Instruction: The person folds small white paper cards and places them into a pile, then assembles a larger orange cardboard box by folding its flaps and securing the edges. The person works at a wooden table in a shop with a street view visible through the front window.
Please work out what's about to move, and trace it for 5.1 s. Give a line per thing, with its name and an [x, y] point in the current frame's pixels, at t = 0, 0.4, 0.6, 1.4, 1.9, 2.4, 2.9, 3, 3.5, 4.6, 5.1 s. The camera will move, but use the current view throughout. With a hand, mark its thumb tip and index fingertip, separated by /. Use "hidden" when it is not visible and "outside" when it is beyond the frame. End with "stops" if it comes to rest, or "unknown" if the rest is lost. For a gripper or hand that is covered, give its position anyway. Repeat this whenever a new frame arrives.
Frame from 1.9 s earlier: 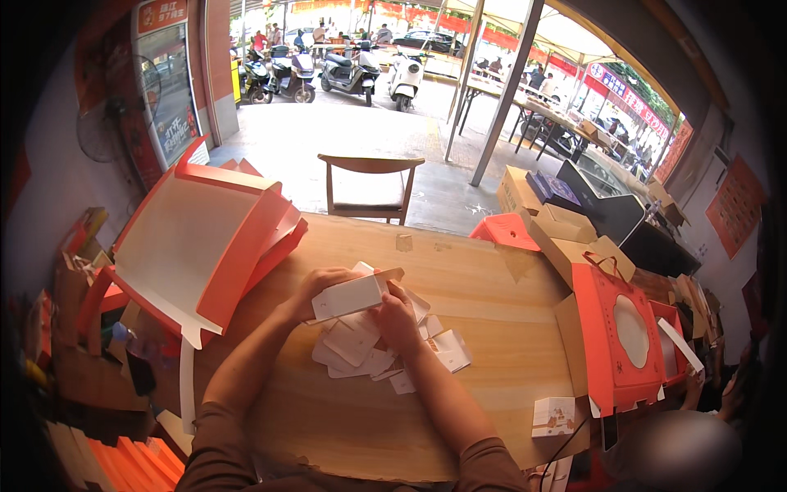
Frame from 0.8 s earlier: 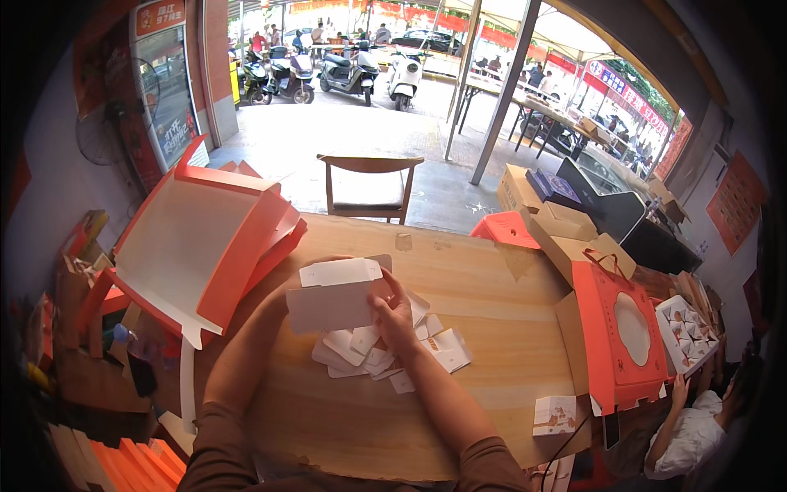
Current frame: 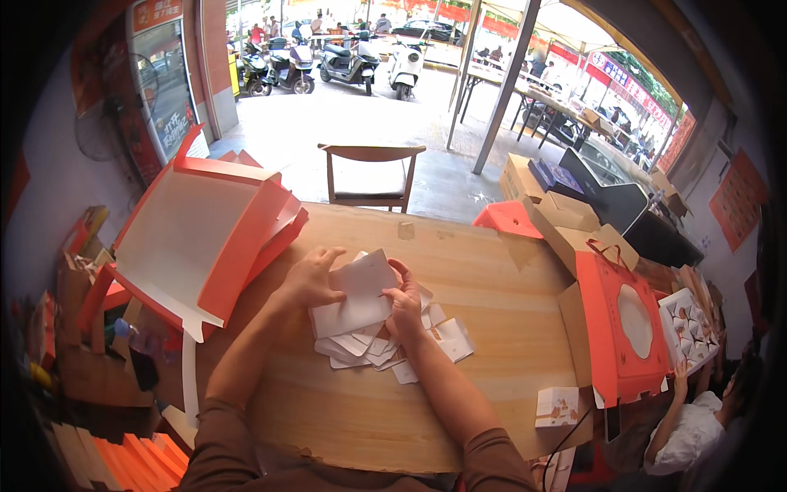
small white carton with gold print: [557, 406] [557, 406] [557, 406] [569, 409] [354, 253] [370, 267] [362, 272] [360, 273] [365, 272] [360, 280] [350, 280]
left hand: [344, 289]/[350, 256] [376, 316]/[373, 277] [377, 316]/[376, 284] [545, 427]/[566, 385] [363, 286]/[338, 237] [352, 294]/[334, 263] [335, 283]/[334, 252] [335, 283]/[334, 251] [344, 293]/[341, 254] [313, 261]/[318, 256] [315, 259]/[322, 264]
right hand: [384, 290]/[389, 258] [386, 284]/[383, 257] [376, 288]/[366, 266] [354, 276]/[346, 253] [383, 260]/[357, 249] [368, 277]/[366, 260] [369, 276]/[373, 254] [369, 276]/[374, 253] [375, 274]/[380, 257] [379, 284]/[370, 264] [360, 293]/[357, 268]

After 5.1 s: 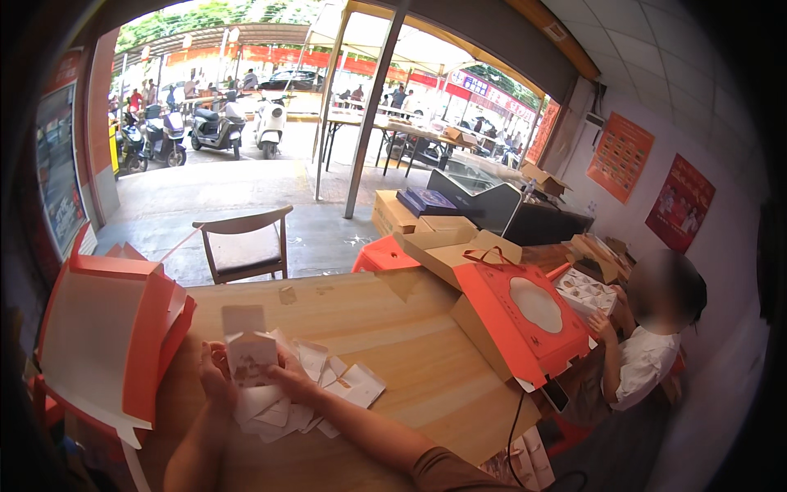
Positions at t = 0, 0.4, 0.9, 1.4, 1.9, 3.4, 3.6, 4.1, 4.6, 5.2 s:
small white carton with gold print: [251, 355] [263, 335] [264, 335] [261, 339] [260, 340] [259, 349] [254, 354] [255, 362] [245, 366] [249, 367]
left hand: [214, 343]/[221, 346] [244, 359]/[244, 353] [252, 361]/[244, 345] [246, 358]/[243, 345] [247, 361]/[246, 345] [246, 353]/[249, 342] [237, 354]/[250, 344] [238, 358]/[255, 354] [235, 356]/[252, 348] [251, 363]/[237, 351]
right hand: [263, 365]/[254, 342] [261, 358]/[257, 338] [258, 359]/[254, 342] [254, 364]/[250, 350] [252, 365]/[249, 350] [273, 344]/[263, 341] [265, 351]/[256, 349] [263, 355]/[273, 329] [259, 368]/[266, 345] [259, 362]/[274, 343]

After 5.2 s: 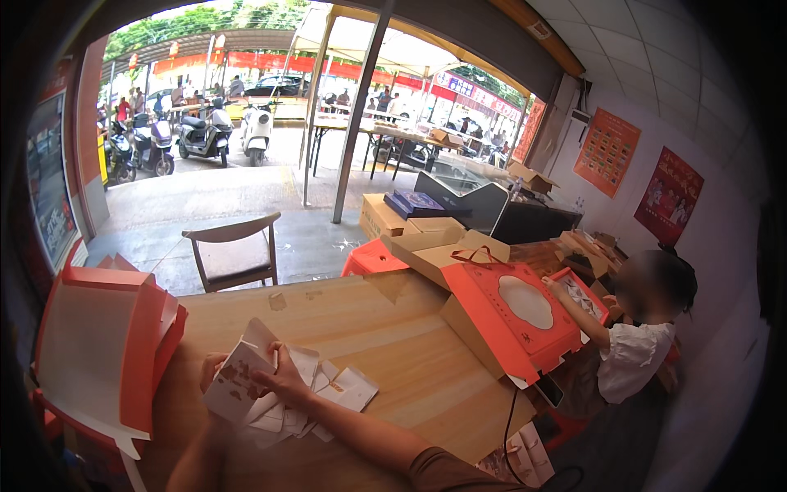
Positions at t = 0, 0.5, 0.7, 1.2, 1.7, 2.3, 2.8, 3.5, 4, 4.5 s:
small white carton with gold print: [241, 375] [237, 377] [236, 374] [232, 373] [245, 370] [250, 373] [256, 372] [272, 371] [289, 381] [287, 390]
pile of flattened white cartons: [301, 397] [301, 397] [301, 397] [301, 397] [301, 397] [301, 397] [301, 397] [286, 399] [292, 409] [287, 412]
left hand: [243, 371]/[229, 359] [243, 376]/[238, 362] [233, 374]/[232, 357] [211, 356]/[213, 338] [230, 368]/[215, 340] [256, 379]/[238, 348] [258, 380]/[238, 348] [272, 382]/[254, 351] [289, 399]/[277, 365] [277, 398]/[273, 378]
right hand: [251, 369]/[265, 350] [256, 363]/[261, 345] [259, 358]/[264, 343] [257, 362]/[261, 343] [266, 370]/[265, 332] [269, 355]/[277, 325] [297, 360]/[299, 327] [325, 379]/[333, 352] [304, 399]/[314, 360] [308, 404]/[328, 356]

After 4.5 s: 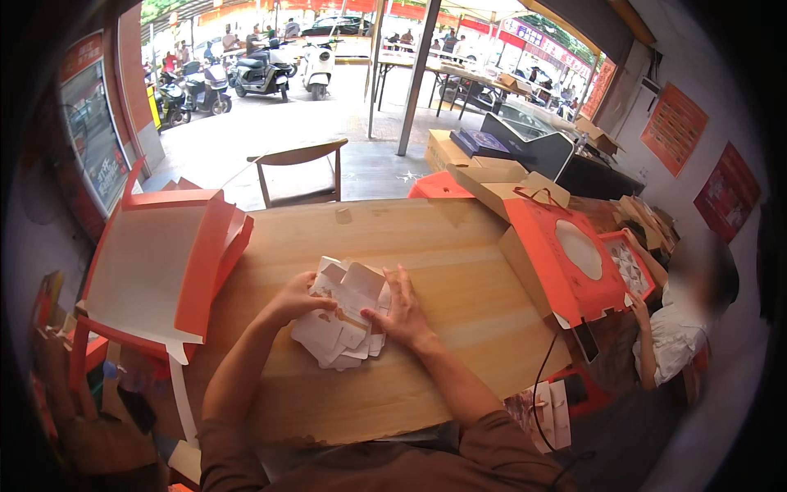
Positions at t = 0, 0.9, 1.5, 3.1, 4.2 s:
pile of flattened white cartons: [343, 315] [363, 322] [373, 271] [595, 249] [595, 249]
left hand: [333, 305]/[332, 287] [348, 314]/[345, 285] [320, 276]/[316, 254] [342, 297]/[341, 283] [332, 310]/[338, 305]
right hand: [362, 313]/[387, 269] [399, 281]/[405, 262] [389, 290]/[389, 279] [560, 250]/[557, 248] [374, 286]/[374, 285]

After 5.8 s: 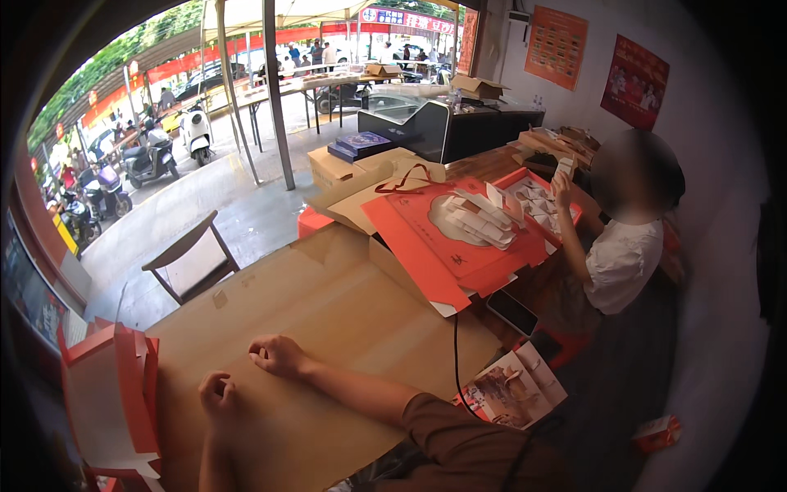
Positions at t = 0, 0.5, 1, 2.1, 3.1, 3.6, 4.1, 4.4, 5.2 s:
large orange box tray with white interior: [105, 406] [105, 406] [105, 406] [105, 406] [105, 406] [107, 414] [108, 409] [103, 403] [199, 331]
left hand: [229, 385]/[228, 380] [209, 378]/[211, 390] [216, 381]/[213, 385] [235, 382]/[233, 380] [149, 441]/[127, 429] [137, 480]/[131, 475] [139, 462]/[141, 459] [133, 461]/[124, 458] [269, 383]/[232, 394]
right hand: [253, 355]/[254, 352] [251, 358]/[252, 355] [255, 360]/[254, 357] [263, 360]/[264, 358] [264, 354]/[265, 352] [257, 362]/[258, 358] [258, 362]/[258, 359] [259, 360]/[260, 357] [258, 316]/[277, 266]

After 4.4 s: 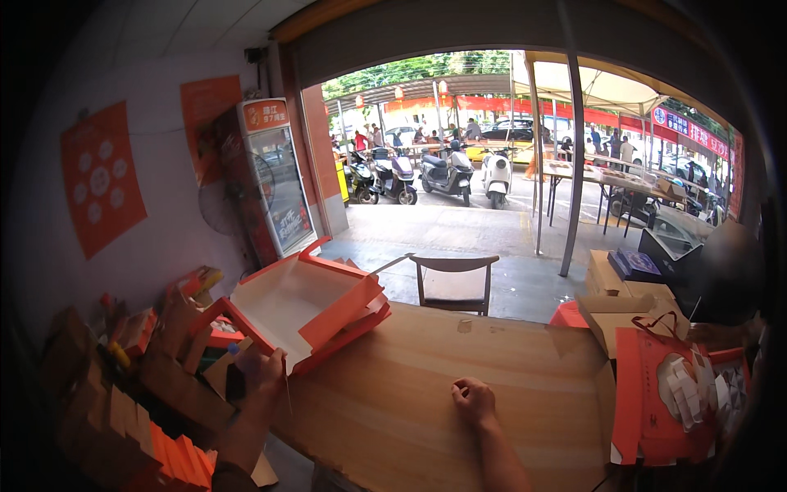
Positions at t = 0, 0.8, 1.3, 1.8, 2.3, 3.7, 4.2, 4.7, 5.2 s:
large orange box tray with white interior: [295, 305] [432, 334] [455, 350] [452, 348] [450, 355] [451, 370] stops
left hand: [277, 351]/[271, 343] [451, 406]/[413, 390] [473, 476]/[473, 440] [340, 362]/[344, 344] [377, 395]/[379, 378] [392, 406]/[384, 403] [397, 416]/[397, 411] [399, 420]/[396, 405] [391, 412]/[392, 402]
right hand: [454, 387]/[456, 386] [487, 358]/[526, 333] [521, 385]/[536, 352] [530, 385]/[525, 366] [489, 432]/[482, 410] [476, 423]/[480, 420] [472, 427]/[474, 426] [457, 437]/[475, 429] [462, 435]/[481, 434]

